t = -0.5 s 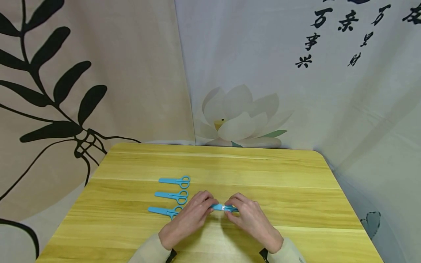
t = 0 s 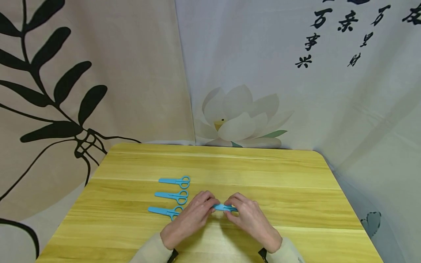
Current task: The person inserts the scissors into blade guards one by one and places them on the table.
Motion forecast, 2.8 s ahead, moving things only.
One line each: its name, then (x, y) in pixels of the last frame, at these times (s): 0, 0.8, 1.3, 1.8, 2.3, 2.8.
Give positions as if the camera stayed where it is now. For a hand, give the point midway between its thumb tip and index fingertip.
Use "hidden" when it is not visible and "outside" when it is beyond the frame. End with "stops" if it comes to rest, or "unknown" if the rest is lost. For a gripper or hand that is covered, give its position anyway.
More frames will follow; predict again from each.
blue-handled scissors: (230, 209) (227, 209) (212, 202) (194, 187) (189, 174) (188, 171)
blue plastic blade guard: (218, 207) (215, 207) (201, 200) (184, 185) (179, 172) (179, 169)
left hand: (214, 207) (212, 207) (198, 199) (181, 185) (176, 173) (176, 169)
right hand: (221, 209) (219, 208) (225, 200) (230, 201) (233, 202) (235, 202)

